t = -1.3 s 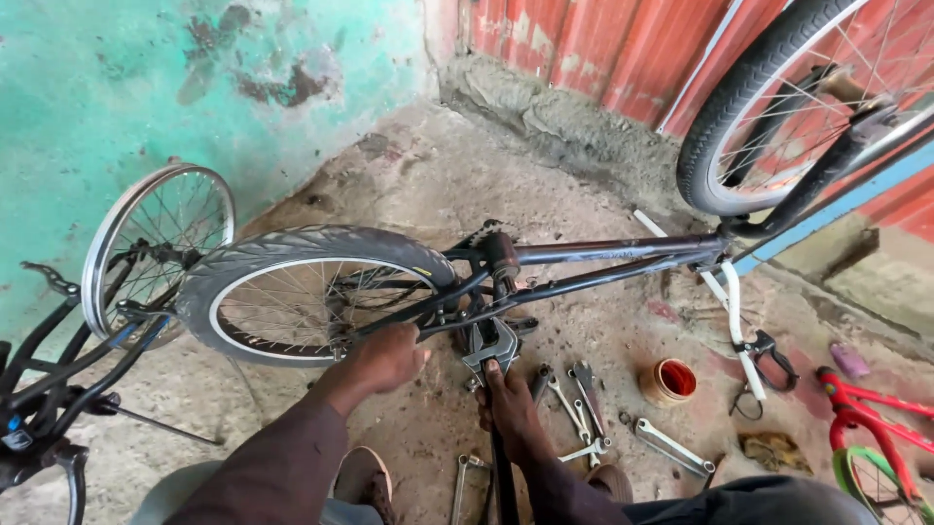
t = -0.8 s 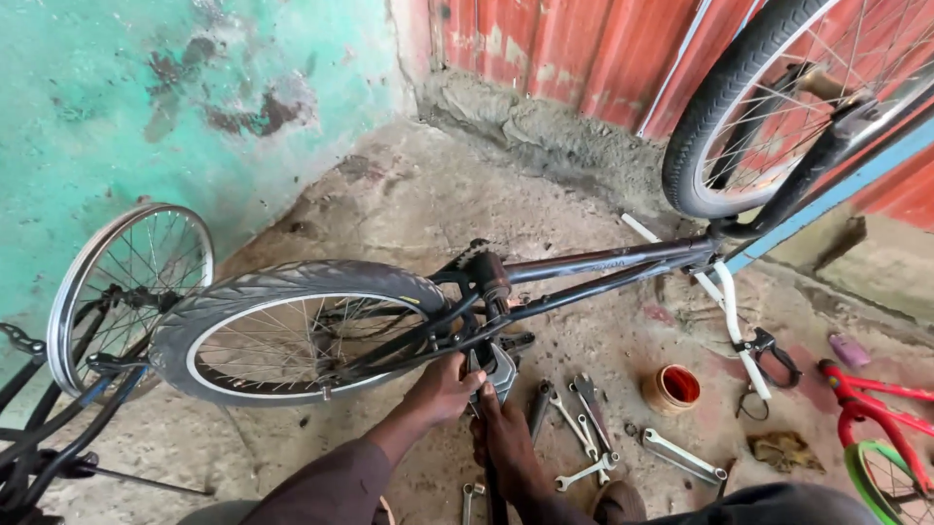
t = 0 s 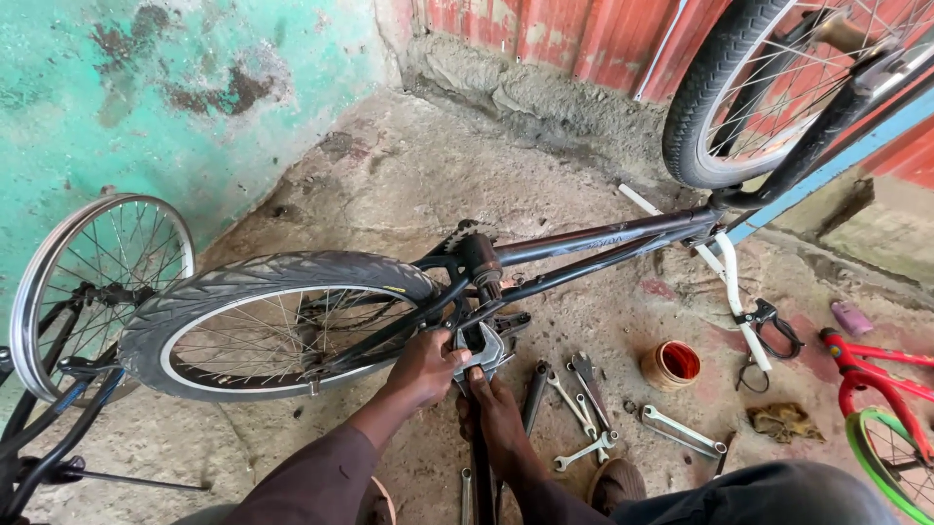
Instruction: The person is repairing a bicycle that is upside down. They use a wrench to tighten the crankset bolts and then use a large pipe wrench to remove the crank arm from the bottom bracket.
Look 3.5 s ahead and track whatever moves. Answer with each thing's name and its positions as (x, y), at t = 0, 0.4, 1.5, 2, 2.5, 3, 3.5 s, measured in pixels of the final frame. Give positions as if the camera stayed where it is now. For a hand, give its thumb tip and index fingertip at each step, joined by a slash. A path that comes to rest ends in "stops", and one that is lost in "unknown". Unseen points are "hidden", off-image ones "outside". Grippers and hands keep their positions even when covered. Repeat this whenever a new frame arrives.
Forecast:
large metal pipe wrench: (479, 420) (476, 411) (473, 416) (470, 413) (442, 366) (450, 345) (446, 340)
left hand: (464, 357)/(443, 335) (462, 351)/(442, 330) (460, 350)/(444, 352) (451, 323)/(452, 339) (452, 287)/(466, 307) (445, 283)/(454, 305) (438, 274)/(451, 297)
right hand: (478, 370)/(467, 394) (478, 359)/(464, 388) (479, 361)/(469, 390) (479, 356)/(445, 365) (449, 320)/(428, 324) (461, 337)/(428, 337) (459, 330)/(429, 331)

